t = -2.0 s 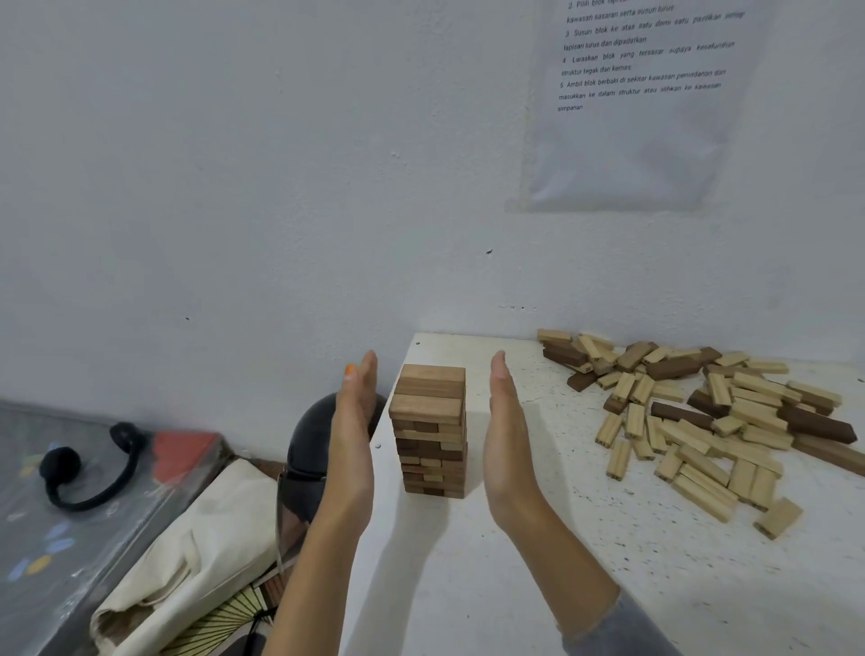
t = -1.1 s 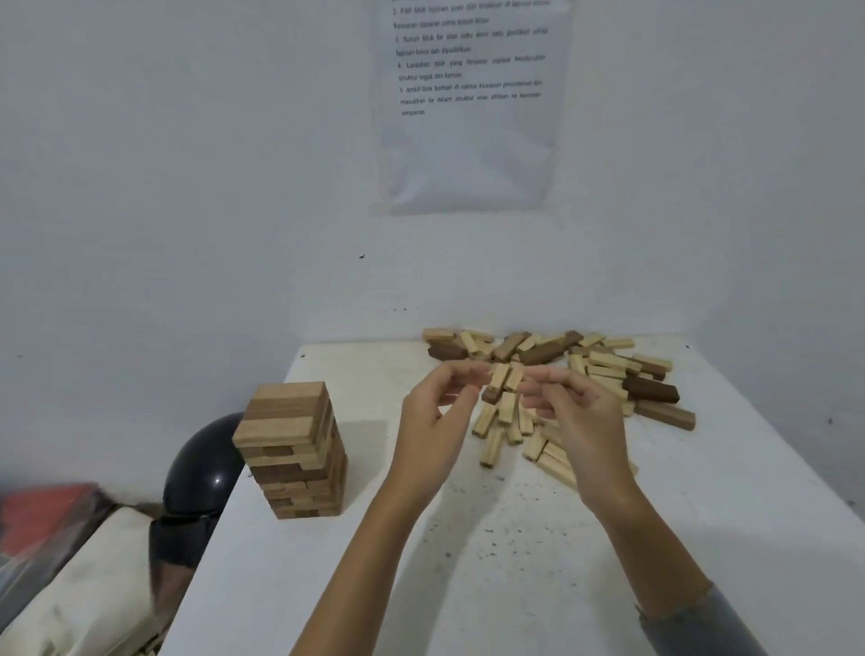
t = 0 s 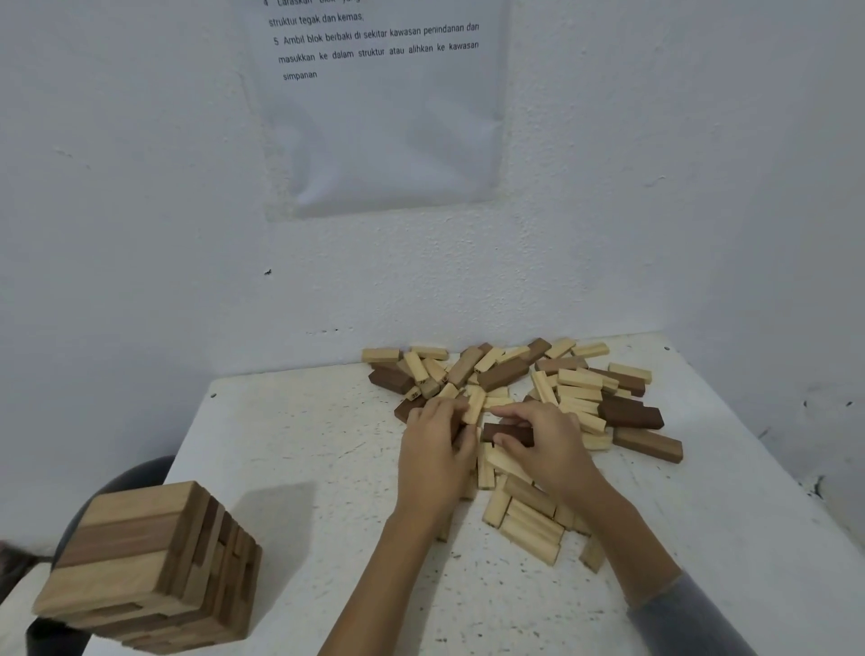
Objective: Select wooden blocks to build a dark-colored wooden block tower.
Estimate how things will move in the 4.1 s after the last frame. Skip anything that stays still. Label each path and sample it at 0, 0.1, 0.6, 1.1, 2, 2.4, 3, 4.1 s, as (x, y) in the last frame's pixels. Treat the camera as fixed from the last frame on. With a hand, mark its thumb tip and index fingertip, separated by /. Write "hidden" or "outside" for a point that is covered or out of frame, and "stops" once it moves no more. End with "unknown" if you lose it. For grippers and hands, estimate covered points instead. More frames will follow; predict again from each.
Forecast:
tan-brown wooden block: hidden hidden hidden hidden (448, 406) (416, 435) (385, 575) (385, 624)
medium brown wooden block: (503, 373) (503, 373) (503, 373) (503, 373) (480, 374) (463, 465) (422, 595) (423, 615)
dark reddish-brown wooden block: (507, 433) (508, 435) (519, 431) (539, 397) (504, 377) (491, 438) (453, 550) (463, 607)
left hand: (474, 420)/(470, 398) (475, 419)/(470, 398) (476, 420)/(461, 399) (473, 408)/(471, 403) (431, 371)/(436, 352) (418, 413)/(422, 394) (384, 534)/(389, 512) (382, 617)/(385, 560)
right hand: (493, 431)/(485, 405) (492, 430)/(483, 404) (515, 436)/(493, 404) (517, 396)/(500, 377) (470, 377)/(475, 357) (450, 424)/(448, 407) (409, 533)/(405, 532) (441, 559)/(430, 535)

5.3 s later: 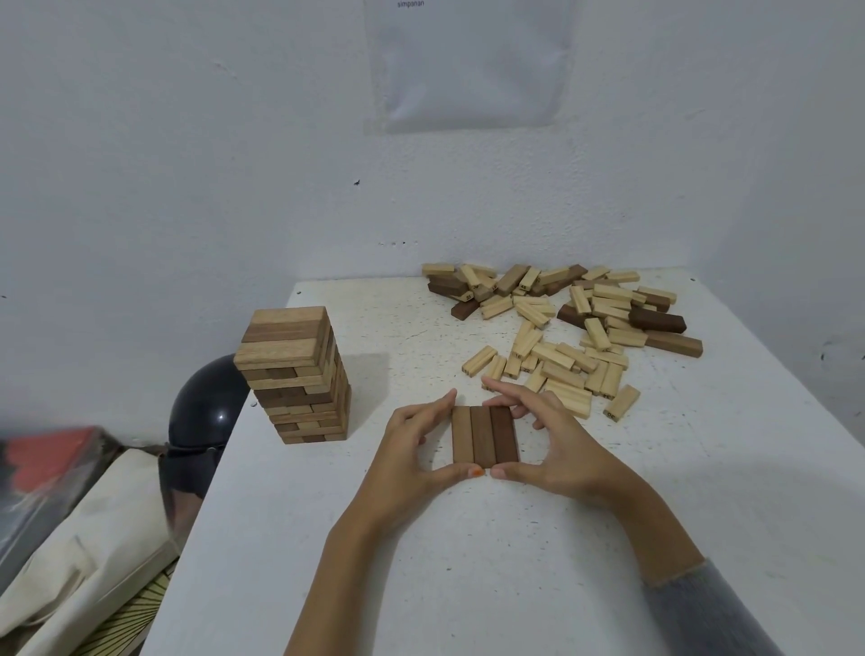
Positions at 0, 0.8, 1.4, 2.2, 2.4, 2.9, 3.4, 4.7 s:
tan-brown wooden block: (462, 434) (463, 435) (469, 405) (354, 264) (300, 276) (249, 316) (248, 328) (250, 328)
medium brown wooden block: (482, 436) (483, 437) (491, 406) (384, 271) (329, 280) (277, 316) (274, 326) (274, 328)
dark reddish-brown wooden block: (504, 434) (505, 434) (513, 407) (410, 275) (357, 282) (305, 314) (302, 323) (300, 328)
left hand: (479, 469)/(452, 386) (478, 471)/(457, 391) (487, 444)/(464, 352) (373, 310)/(330, 203) (316, 319)/(281, 233) (260, 352)/(232, 290) (256, 360)/(231, 302) (228, 291)/(259, 293)
right hand: (486, 471)/(486, 377) (485, 471)/(484, 383) (495, 445)/(496, 358) (387, 319)/(388, 225) (330, 324)/(332, 233) (273, 354)/(268, 269) (265, 360)/(262, 283) (289, 270)/(323, 272)

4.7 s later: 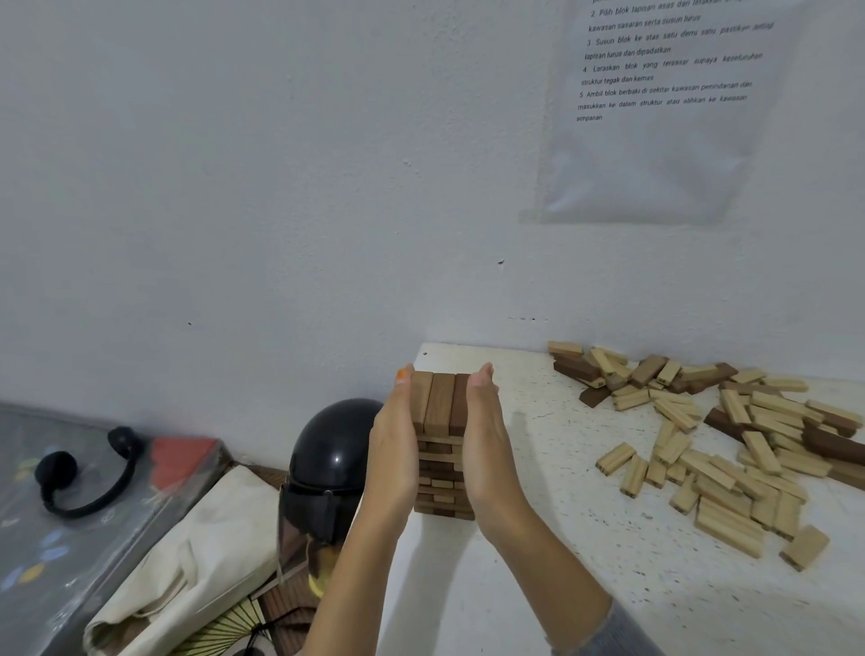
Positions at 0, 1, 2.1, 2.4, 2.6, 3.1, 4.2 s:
dark brown wooden block: (595, 395) (595, 395) (595, 395) (596, 394) (597, 393) (600, 391) (579, 410)
grey-brown wooden block: (649, 369) (649, 369) (649, 369) (649, 369) (649, 369) (643, 375) (630, 393)
left hand: (407, 365)/(437, 372) (406, 370)/(432, 370) (634, 352)/(641, 316) (639, 389)/(660, 363) (627, 395)/(647, 370) (613, 397)/(610, 374) (591, 414)/(590, 410)
right hand: (475, 359)/(480, 351) (472, 362)/(481, 350) (685, 372)/(659, 344) (710, 384)/(685, 370) (705, 385)/(680, 373) (659, 382)/(628, 361) (604, 394)/(619, 374)

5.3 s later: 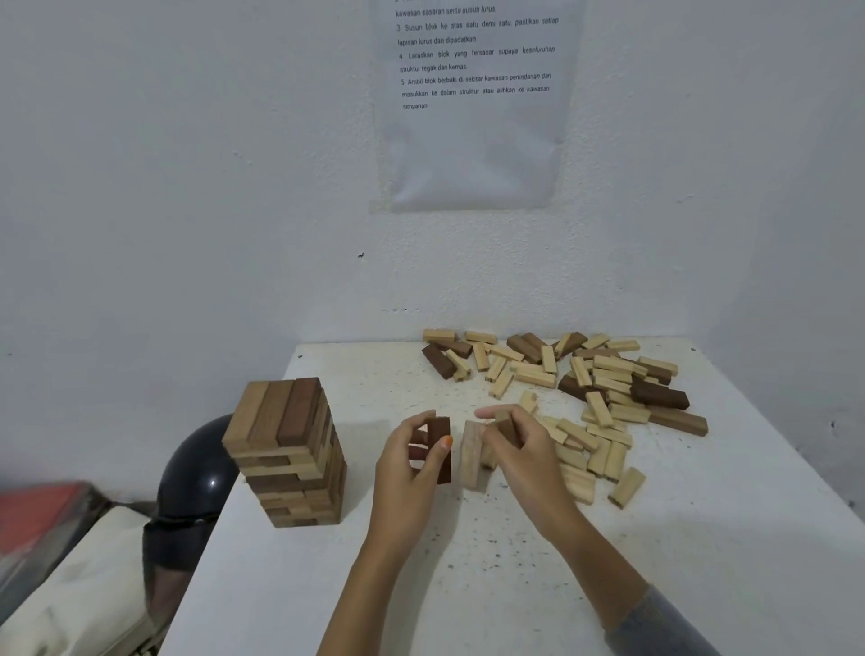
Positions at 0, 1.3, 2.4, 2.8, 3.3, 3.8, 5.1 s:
dark brown wooden block: (439, 449) (430, 529) (465, 549) (465, 541) (465, 537) (465, 539) (478, 512)
grey-brown wooden block: (507, 430) (485, 524) (457, 505) (462, 497) (460, 494) (462, 495) (471, 465)
pale brown wooden block: (472, 453) (460, 531) (461, 524) (464, 517) (462, 512) (463, 514) (473, 487)
left hand: (443, 432)/(439, 407) (458, 558)/(421, 474) (464, 558)/(432, 475) (460, 557)/(420, 470) (462, 560)/(420, 469) (458, 558)/(457, 501) (469, 537)/(451, 469)
right hand: (484, 426)/(475, 417) (476, 485)/(466, 476) (458, 558)/(445, 477) (467, 546)/(503, 475) (471, 538)/(500, 489) (483, 554)/(471, 501) (492, 529)/(496, 457)

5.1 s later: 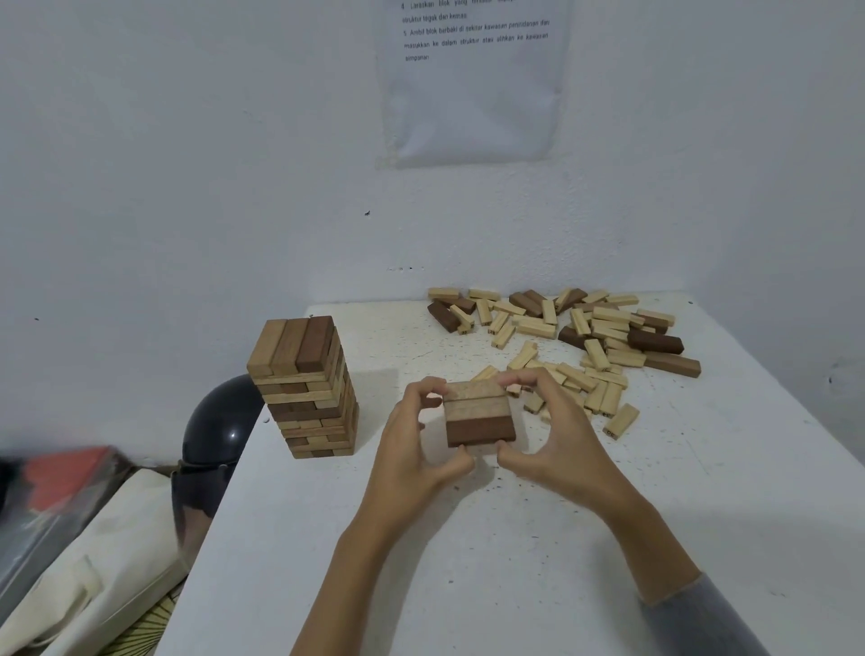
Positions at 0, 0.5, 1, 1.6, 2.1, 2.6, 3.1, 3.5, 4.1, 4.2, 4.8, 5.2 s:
dark brown wooden block: (481, 430) (453, 327) (311, 316) (284, 345) stops
grey-brown wooden block: (474, 390) (443, 279) (314, 273) (290, 308) stops
pale brown wooden block: (477, 408) (448, 300) (312, 293) (286, 324) stops
left hand: (474, 450)/(457, 391) (440, 349)/(413, 269) (286, 334)/(260, 255) (264, 362)/(243, 296) (244, 356)/(230, 287) (221, 317)/(268, 299) (220, 320)/(264, 303) (230, 319)/(273, 301) (178, 312)/(206, 285) (162, 295)/(191, 259) (482, 256)/(493, 218) (562, 333)/(586, 321)
right hand: (494, 445)/(498, 383) (472, 347)/(482, 274) (338, 338)/(354, 262) (301, 361)/(315, 294) (304, 362)/(328, 292) (305, 309)/(313, 303) (309, 312)/(316, 303) (299, 310)/(312, 303) (352, 295)/(361, 282) (371, 291)/(375, 267) (546, 296)/(522, 274) (648, 336)/(628, 321)

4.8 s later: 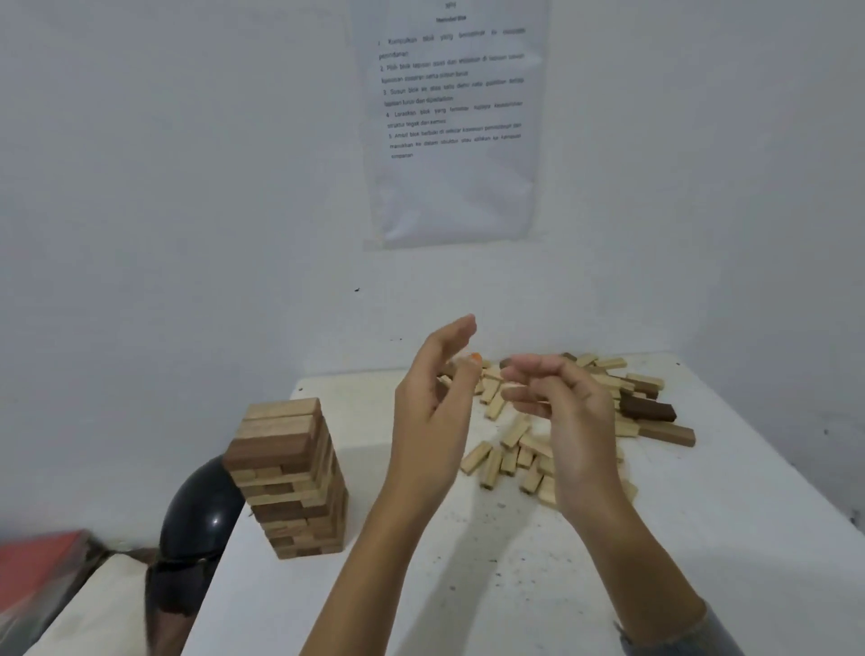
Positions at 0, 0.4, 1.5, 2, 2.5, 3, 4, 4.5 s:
dark brown wooden block: hidden (581, 397) (581, 417) (527, 369) (483, 362) (481, 368) (475, 465) (454, 533)
very dark brown wooden block: (647, 408) (649, 409) (652, 409) (621, 380) (570, 371) (530, 364) (524, 445) (494, 501)
medium brown wooden block: (519, 370) (519, 370) (519, 370) (519, 370) (518, 366) (514, 379) (500, 468) (477, 532)
left hand: (471, 354)/(480, 316) (556, 414)/(579, 401) (583, 416)/(579, 398) (529, 375)/(529, 351) (488, 357)/(501, 369) (484, 364)/(487, 348) (470, 449)/(475, 424) (451, 510)/(457, 490)
right hand: (537, 385)/(512, 365) (642, 413)/(620, 399) (653, 416)/(647, 390) (612, 375)/(600, 364) (510, 360)/(525, 362) (507, 369)/(513, 356) (492, 423)/(488, 438) (461, 487)/(465, 499)

